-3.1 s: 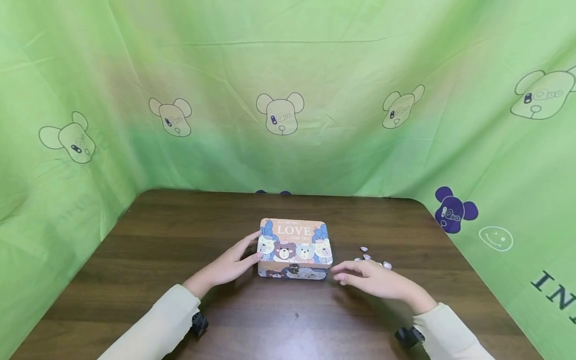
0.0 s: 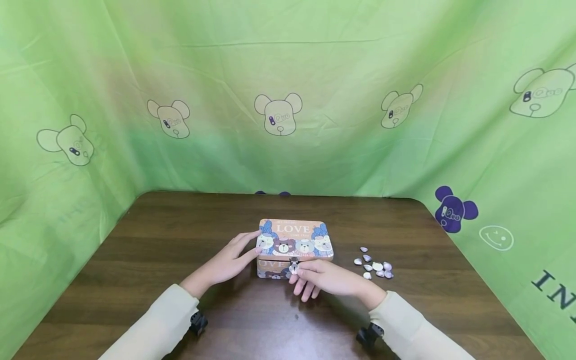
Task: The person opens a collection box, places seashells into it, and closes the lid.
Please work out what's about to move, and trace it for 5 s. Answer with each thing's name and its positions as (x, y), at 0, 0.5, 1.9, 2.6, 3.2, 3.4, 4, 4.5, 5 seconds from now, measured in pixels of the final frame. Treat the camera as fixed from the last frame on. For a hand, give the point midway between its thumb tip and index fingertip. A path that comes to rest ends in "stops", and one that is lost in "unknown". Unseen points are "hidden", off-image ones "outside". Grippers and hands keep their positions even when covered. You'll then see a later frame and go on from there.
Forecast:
hinged tin box with bear print: (294, 248) (295, 246) (294, 247) (294, 239) stops
right hand: (309, 277) (310, 269) (351, 228) (342, 215) (339, 205) (339, 205) (337, 210) (338, 212) (340, 215)

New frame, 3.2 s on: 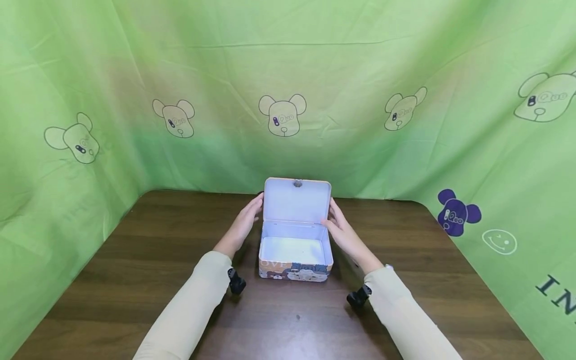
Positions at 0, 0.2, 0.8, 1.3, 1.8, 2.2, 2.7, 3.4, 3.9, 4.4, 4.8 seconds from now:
left hand: (277, 197) (278, 196) (280, 203) (279, 205) (275, 205) (275, 210) (280, 233) (282, 242) unknown
right hand: (341, 206) (341, 206) (339, 212) (340, 213) (343, 216) (344, 219) (346, 223) (360, 237) (375, 245) (376, 250) (377, 251)

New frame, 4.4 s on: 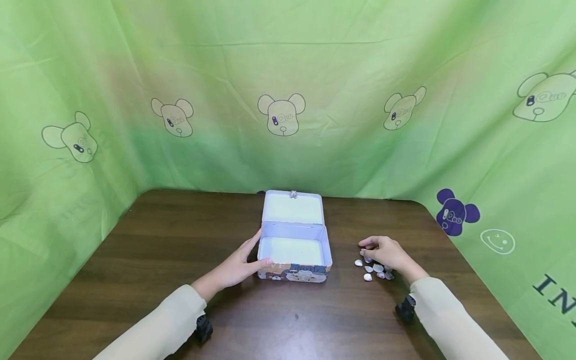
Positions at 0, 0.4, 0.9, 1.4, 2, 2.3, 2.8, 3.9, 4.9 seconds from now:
small purple-white seashell: (364, 249) (364, 248) (359, 239) (339, 232) (305, 234) (290, 237) (272, 246) (274, 252) (274, 252)
right hand: (375, 250) (376, 250) (371, 240) (353, 232) (319, 234) (304, 238) (286, 247) (311, 240) (365, 243)

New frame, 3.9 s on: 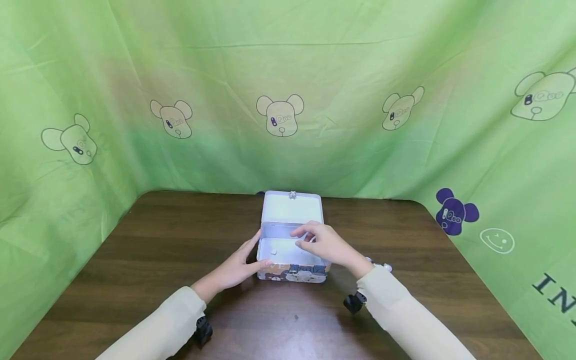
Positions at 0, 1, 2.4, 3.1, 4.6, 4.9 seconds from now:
purple seashell: (367, 259) (367, 259) (366, 257) (359, 239) (286, 235) (282, 238)
right hand: (310, 240) (364, 243) (379, 256) (372, 239) (299, 236) (296, 239)

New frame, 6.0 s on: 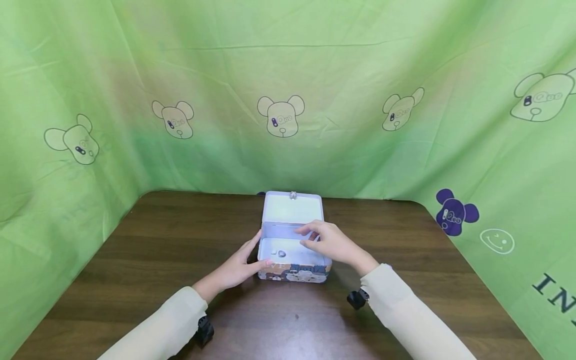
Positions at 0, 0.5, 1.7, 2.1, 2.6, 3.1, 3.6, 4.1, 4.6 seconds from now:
small white seashell: (358, 263) (358, 263) (358, 263) (358, 262) (356, 255) (346, 244) (322, 238) (299, 239) (284, 237)
right hand: (315, 238) (340, 242) (371, 264) (371, 264) (369, 254) (359, 244) (336, 238) (312, 240) (297, 237)

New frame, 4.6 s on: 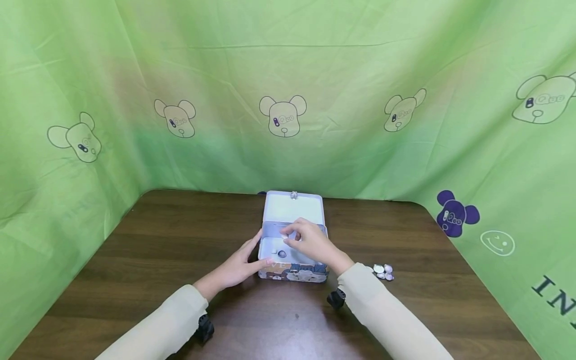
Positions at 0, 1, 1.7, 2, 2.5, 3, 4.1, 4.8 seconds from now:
larger white seashell: (379, 269) (379, 269) (379, 269) (379, 269) (379, 269) (379, 269) (374, 262) (350, 243)
right hand: (298, 237) (303, 238) (329, 238) (346, 241) (367, 247) (382, 261) (385, 262) (362, 243)

